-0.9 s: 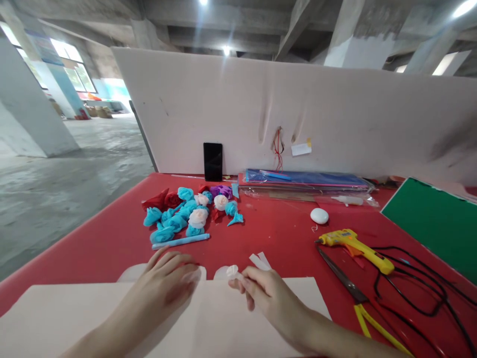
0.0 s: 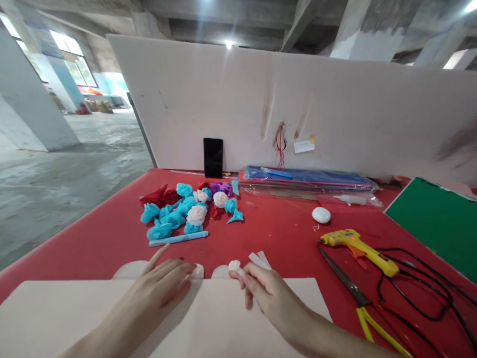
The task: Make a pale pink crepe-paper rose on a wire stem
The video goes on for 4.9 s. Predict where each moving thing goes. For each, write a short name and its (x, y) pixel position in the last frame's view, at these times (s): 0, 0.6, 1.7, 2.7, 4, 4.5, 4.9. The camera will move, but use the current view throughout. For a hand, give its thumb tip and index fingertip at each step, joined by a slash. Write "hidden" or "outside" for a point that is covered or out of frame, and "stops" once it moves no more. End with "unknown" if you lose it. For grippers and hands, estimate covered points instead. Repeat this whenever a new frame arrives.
pale pink paper rose on wire stem: (235, 266) (235, 266) (351, 264) (330, 274) (346, 288) (339, 328) (364, 309)
pale pink crepe-paper petal: (197, 271) (196, 271) (304, 230) (306, 251) (298, 235) (317, 279) (325, 286)
left hand: (186, 281)/(197, 278) (189, 273)/(184, 276) (304, 231)/(303, 256) (340, 286)/(337, 297) (282, 236)/(287, 176) (300, 269)/(333, 312) (332, 266)/(335, 254)
right hand: (239, 270)/(246, 293) (237, 269)/(245, 292) (335, 266)/(306, 284) (343, 298)/outside (309, 273)/(291, 288) (313, 304)/(287, 311) (300, 289)/(289, 317)

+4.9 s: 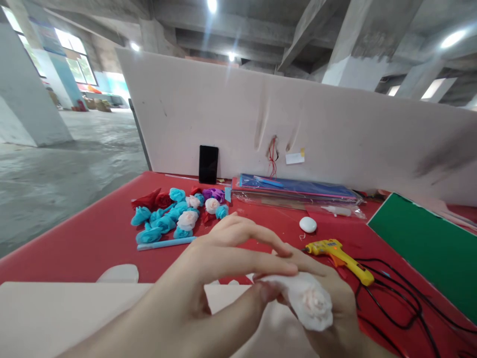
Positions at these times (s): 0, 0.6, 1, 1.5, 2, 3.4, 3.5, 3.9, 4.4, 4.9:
pale pink paper rose on wire stem: (312, 302) (304, 299) (294, 291) (288, 278) (277, 255) (277, 246) (278, 246) (282, 252) (276, 244) (287, 236)
pale pink crepe-paper petal: (283, 283) (300, 278) (294, 270) (285, 259) (279, 240) (279, 235) (280, 235) (284, 239) (280, 234) (289, 225)
left hand: (287, 266)/(296, 258) (273, 286)/(352, 299) (274, 288)/(333, 297) (281, 278)/(289, 316) (271, 268)/(267, 310) (286, 259)/(280, 295) (289, 261)/(281, 295) (295, 263)/(278, 308) (285, 258)/(278, 291) (273, 242)/(291, 259)
right hand: (266, 288)/(252, 308) (272, 286)/(255, 310) (263, 291)/(250, 299) (261, 278)/(252, 298) (256, 267)/(253, 311) (268, 269)/(258, 286) (275, 265)/(262, 288) (278, 265)/(273, 298) (258, 262)/(256, 283) (272, 250)/(268, 280)

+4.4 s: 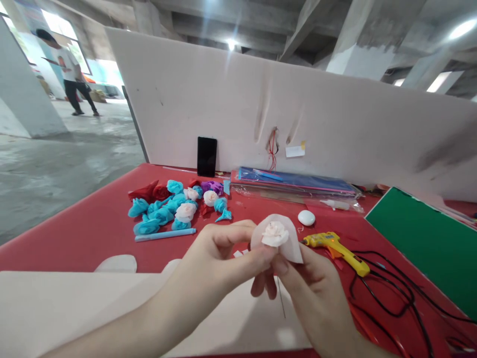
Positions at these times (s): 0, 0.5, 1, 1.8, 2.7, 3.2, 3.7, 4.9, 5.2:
pale pink paper rose on wire stem: (275, 235) (286, 226) (280, 240) (266, 239) (265, 241) (262, 240) (254, 252) (249, 260) (249, 255)
pale pink crepe-paper petal: (279, 224) (289, 215) (293, 237) (281, 249) (283, 244) (281, 245) (272, 252) (268, 251) (269, 246)
left hand: (284, 248)/(276, 281) (272, 232)/(290, 250) (298, 265)/(281, 290) (290, 274)/(270, 273) (293, 267)/(281, 278) (296, 261)/(276, 283) (261, 274)/(271, 279) (258, 266)/(280, 257) (257, 257)/(276, 253)
right hand: (256, 252)/(253, 273) (271, 240)/(266, 270) (268, 254)/(261, 298) (265, 264)/(261, 301) (249, 269)/(245, 290) (251, 275)/(251, 294) (261, 275)/(253, 300) (253, 273)/(261, 298) (250, 273)/(252, 289)

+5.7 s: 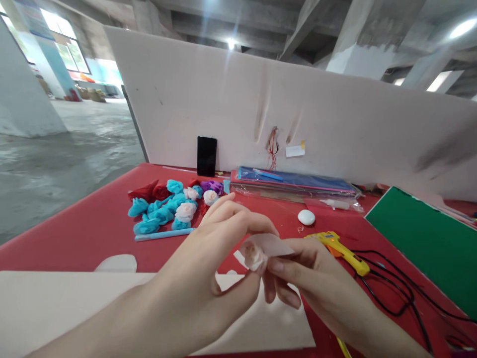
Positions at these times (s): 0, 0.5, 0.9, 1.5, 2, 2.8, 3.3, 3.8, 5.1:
pale pink paper rose on wire stem: (253, 257) (280, 259) (278, 265) (283, 265) (286, 277) (293, 300) (306, 285) (318, 272) (287, 280)
pale pink crepe-paper petal: (271, 246) (286, 238) (274, 249) (284, 244) (275, 261) (279, 270) (286, 276) (285, 262) (266, 256)
left hand: (260, 255)/(265, 240) (258, 253)/(263, 255) (249, 246)/(253, 282) (253, 246)/(256, 297) (256, 253)/(256, 291) (272, 266)/(254, 301) (287, 303)/(278, 328) (305, 290)/(270, 295) (238, 262)/(238, 294)
right hand: (259, 261)/(247, 282) (283, 264)/(277, 283) (274, 267)/(266, 284) (277, 271)/(269, 299) (276, 277)/(264, 309) (278, 299)/(280, 332) unknown

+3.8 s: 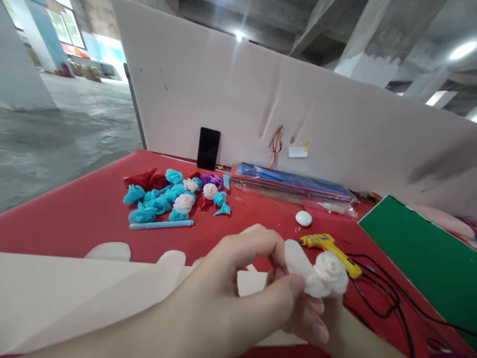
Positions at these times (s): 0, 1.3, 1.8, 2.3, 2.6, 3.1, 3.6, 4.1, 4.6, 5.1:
pale pink paper rose on wire stem: (329, 273) (311, 281) (324, 329) (324, 335) (324, 339) (314, 339) (307, 339) (313, 324) (309, 327) (317, 333)
pale pink crepe-paper petal: (299, 262) (286, 255) (312, 278) (322, 329) (353, 332) (348, 330) (334, 316) (333, 299) (328, 300) (334, 302)
left hand: (329, 291)/(289, 295) (254, 259)/(259, 293) (248, 265)/(274, 307) unknown

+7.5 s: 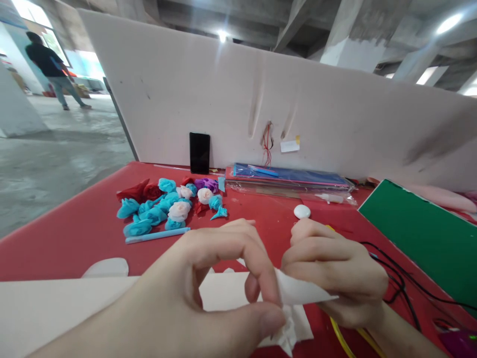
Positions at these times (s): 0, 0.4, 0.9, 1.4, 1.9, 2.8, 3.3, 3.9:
pale pink paper rose on wire stem: (286, 331) (286, 325) (274, 304) (257, 284) (259, 276) (278, 327) (286, 339) (284, 331)
pale pink crepe-paper petal: (300, 290) (302, 286) (291, 277) (280, 264) (280, 255) (317, 324) (324, 328) (314, 308)
left hand: (277, 318)/(263, 323) (270, 296)/(262, 308) (256, 277)/(278, 301) (257, 266)/(260, 288) (262, 288)/(259, 281) (240, 290)/(264, 310) (277, 311)/(255, 312) (265, 314)/(275, 316)
right hand: (301, 289)/(280, 293) (302, 291)/(280, 290) (294, 275)/(284, 292) (290, 260)/(282, 288) (292, 257)/(278, 274) (313, 277)/(278, 282) (321, 288)/(280, 288) (302, 277)/(281, 283)

